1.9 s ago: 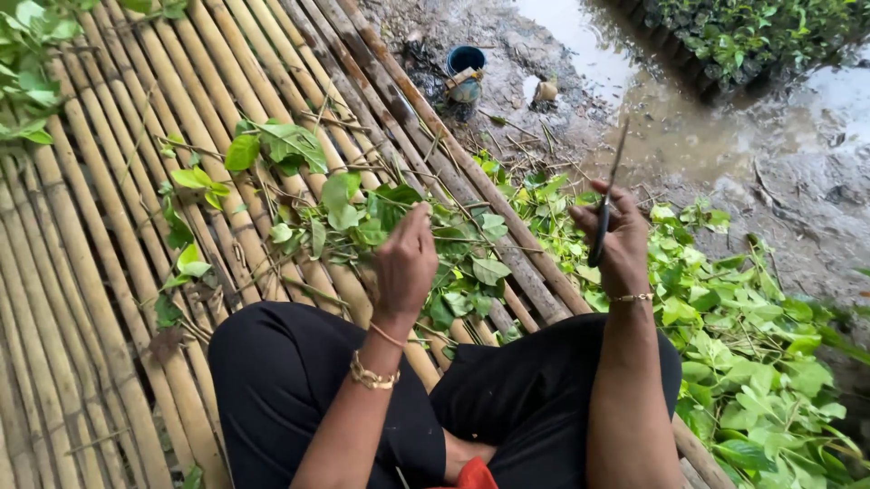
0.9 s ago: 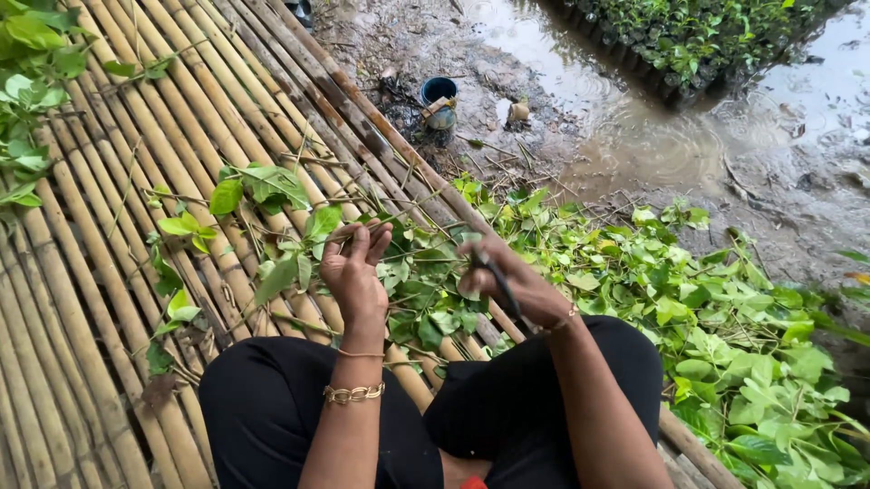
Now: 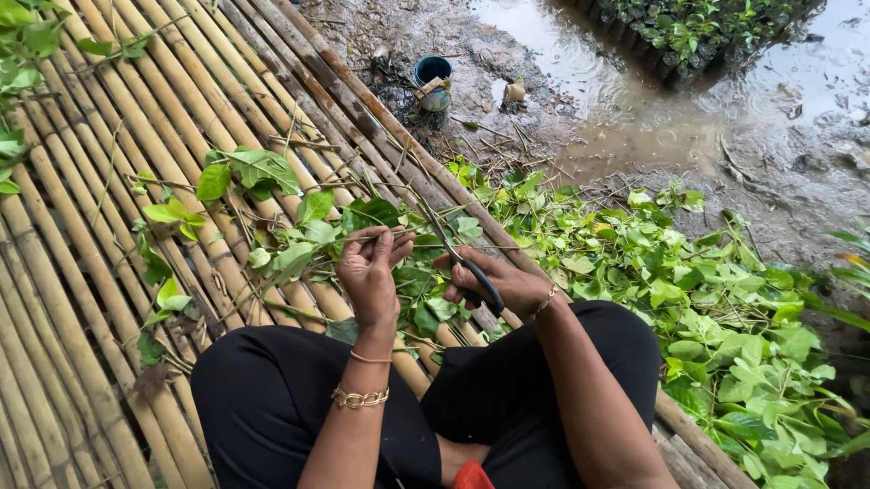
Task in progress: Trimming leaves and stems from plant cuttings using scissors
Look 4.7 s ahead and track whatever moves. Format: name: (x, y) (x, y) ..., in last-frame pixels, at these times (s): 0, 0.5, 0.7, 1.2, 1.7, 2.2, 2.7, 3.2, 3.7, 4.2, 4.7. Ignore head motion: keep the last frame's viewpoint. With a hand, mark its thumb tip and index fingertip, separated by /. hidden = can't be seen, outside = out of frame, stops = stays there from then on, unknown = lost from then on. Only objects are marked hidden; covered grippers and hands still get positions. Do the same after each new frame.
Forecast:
black-handled scissors: (454, 255) (455, 246) (506, 229) (623, 177) (604, 169) (590, 173) (594, 174) (583, 174) (560, 182) (501, 216) (501, 201)
thin cutting with pale oval leaves: (347, 242) (389, 249) (413, 205) hidden hidden hidden hidden hidden hidden hidden hidden
long leafy branch: (302, 224) (302, 224) (302, 224) (302, 224) (299, 217) (319, 215) (211, 185) (400, 224) (430, 241) hidden hidden
slender green stem with small leaves: hidden hidden hidden hidden hidden hidden hidden hidden (384, 224) (349, 199) (362, 154)
left hand: (384, 230)/(383, 230) (439, 253)/(436, 247) (455, 234)/(444, 223) (414, 289)/(417, 221) (338, 187)/(324, 194) (291, 197)/(275, 199) (198, 169)/(162, 163) (331, 220)/(339, 213) (379, 212)/(382, 218) (344, 192)/(342, 192) (365, 181)/(364, 184)
right hand: (454, 268)/(445, 271) (439, 275)/(437, 241) (491, 236)/(484, 203) (581, 185)/(617, 169) (562, 180)/(593, 162) (554, 184)/(579, 165) (551, 182)/(585, 166) (542, 183)/(572, 165) (526, 194)/(553, 172) (474, 231)/(479, 204) (482, 227)/(481, 198)

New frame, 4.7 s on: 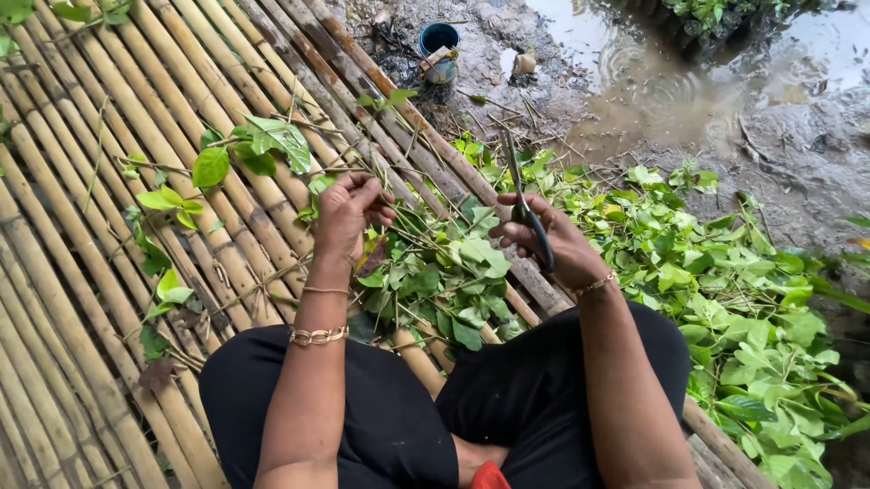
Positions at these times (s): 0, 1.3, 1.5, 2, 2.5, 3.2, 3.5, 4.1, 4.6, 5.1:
black-handled scissors: (522, 204) (587, 228) (593, 224) (651, 197) (617, 200) (535, 241) (532, 236) (569, 195) (736, 193) (692, 182)
slender green stem with small leaves: (370, 149) (551, 167) (563, 170) (596, 190) (516, 189) (471, 188) (470, 193) (519, 173) (718, 180) hidden
left hand: (374, 178)/(372, 181) (530, 182)/(537, 169) (544, 187)/(552, 173) (560, 193)/(575, 189) (519, 187)/(517, 176) (491, 187)/(483, 183) (497, 191)/(489, 188) (537, 205)/(530, 194) (358, 219)/(366, 228) (365, 222)/(362, 216)
right hand: (502, 232)/(499, 199) (566, 246)/(559, 214) (570, 243)/(568, 212) (628, 195)/(629, 186) (619, 214)/(587, 193) (544, 266)/(513, 248) (538, 262)/(509, 245) (528, 220)/(549, 185) (707, 168)/(739, 171) (659, 171)/(679, 163)

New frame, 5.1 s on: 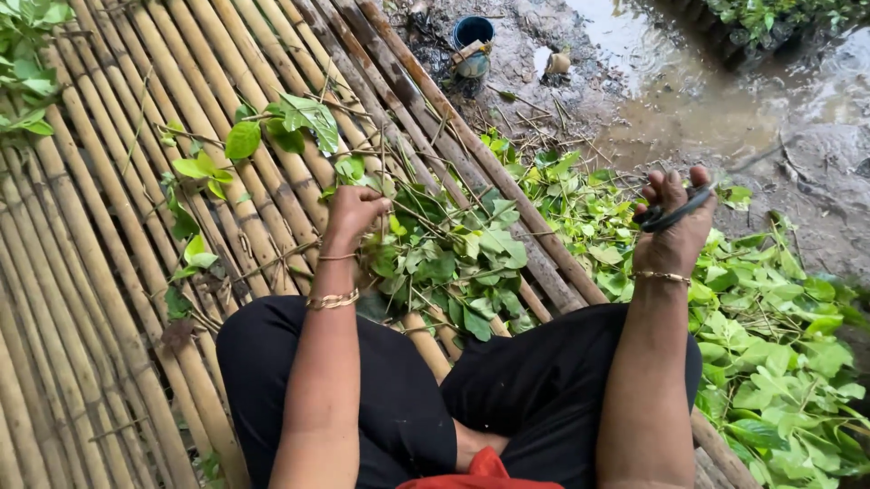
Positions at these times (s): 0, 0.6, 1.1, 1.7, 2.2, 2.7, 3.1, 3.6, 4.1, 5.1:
black-handled scissors: (710, 187) (537, 234) (522, 232) (522, 226) (515, 227) (538, 209) (691, 206) (606, 209) (525, 234) (581, 204)
thin bare twig: (385, 190) (434, 228) (461, 215) (464, 213) (470, 216) (486, 236) hidden hidden hidden hidden
short sprig with green leaves: (351, 171) (351, 171) (351, 171) (351, 171) (351, 171) (351, 171) (347, 180) (408, 167) (480, 225) (536, 254)
left hand: (386, 207)/(384, 201) (408, 228)/(413, 216) (437, 234)/(445, 223) (444, 232)/(454, 226) (445, 238)/(454, 234) (464, 251)/(470, 251) (382, 180)/(386, 182) (405, 157)/(406, 154) (485, 202)/(489, 207) (548, 235)/(541, 182)
right hand: (677, 175)/(698, 169) (524, 249)/(514, 226) (511, 253)/(500, 230) (517, 246)/(504, 227) (515, 250)/(502, 231) (514, 240)/(520, 211) (711, 182)/(714, 191) (570, 205)/(595, 172) (520, 259)/(505, 229) (546, 229)/(560, 191)

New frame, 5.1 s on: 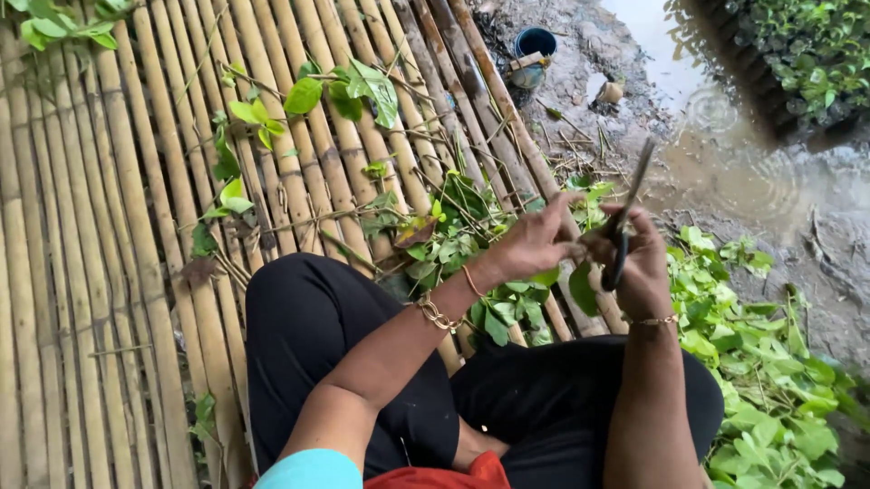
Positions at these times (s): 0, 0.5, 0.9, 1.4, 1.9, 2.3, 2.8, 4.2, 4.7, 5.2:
black-handled scissors: (624, 223) (753, 221) (734, 246) (692, 241) (664, 219) (649, 216) (606, 258) (674, 232) (755, 226) (722, 214)
cutting with broad bright leaves: (326, 92) (326, 92) (323, 95) (341, 87) (393, 182) (389, 192) (468, 144) (623, 171) (635, 244) hidden
left hand: (584, 248)/(588, 193) (340, 128)/(323, 94) (333, 107)/(332, 84) (346, 77)/(361, 77) (394, 165)/(410, 144) (438, 193)/(442, 206) (504, 129)/(502, 129) (634, 232)/(635, 240) (468, 302)/(488, 220) (443, 208)/(473, 205)
right hand: (583, 242)/(604, 207) (689, 218)/(754, 209) (692, 248)/(739, 222) (668, 227)/(711, 207) (623, 222)/(666, 200) (606, 220)/(645, 195) (611, 293)/(581, 251) (637, 248)/(663, 215) (701, 224)/(755, 217) (674, 218)/(719, 199)

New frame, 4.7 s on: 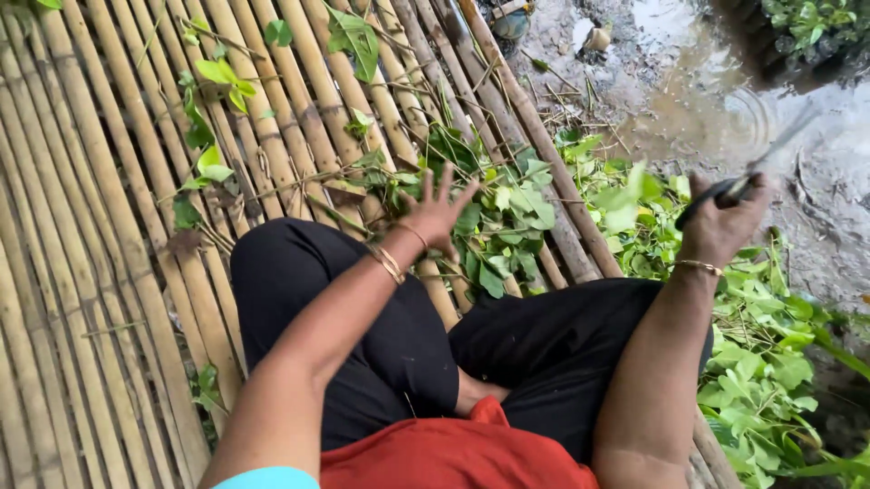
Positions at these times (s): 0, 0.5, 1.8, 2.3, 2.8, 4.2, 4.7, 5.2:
black-handled scissors: (745, 177) (713, 166) (686, 170) (677, 168) (626, 184) (549, 166) hidden hidden
bunch of leafy cuttings: (483, 217) (466, 193) (444, 180) (445, 190) stops
small leafy stem: hidden hidden hidden (432, 134) (452, 128) (502, 190) hidden hidden
left hand: (458, 261)/(478, 178) (431, 163)/(462, 161) (407, 161)/(376, 174) (417, 129)/(420, 135) (445, 130)/(454, 114) (509, 204)/(504, 220) (286, 88)/(240, 59) (228, 149)/(186, 127)
right hand: (692, 176)/(746, 167) (666, 170)/(711, 151) (645, 179)/(682, 154) (639, 179)/(674, 153) (594, 182)/(615, 149) (519, 197)/(532, 155) unknown

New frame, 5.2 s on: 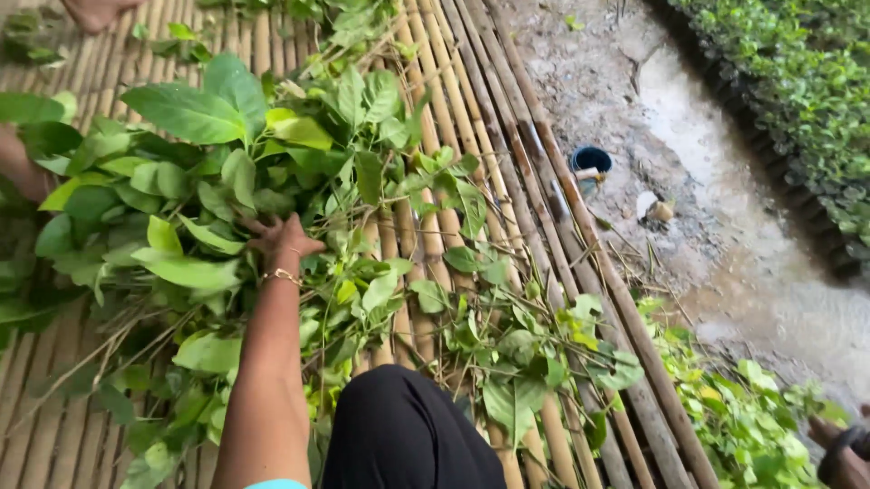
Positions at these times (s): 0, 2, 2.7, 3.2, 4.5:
black-handled scissors: hidden (702, 377) (703, 391) (795, 432) outside
cutting with very large leaves: (231, 136) hidden (615, 185) (853, 320) outside

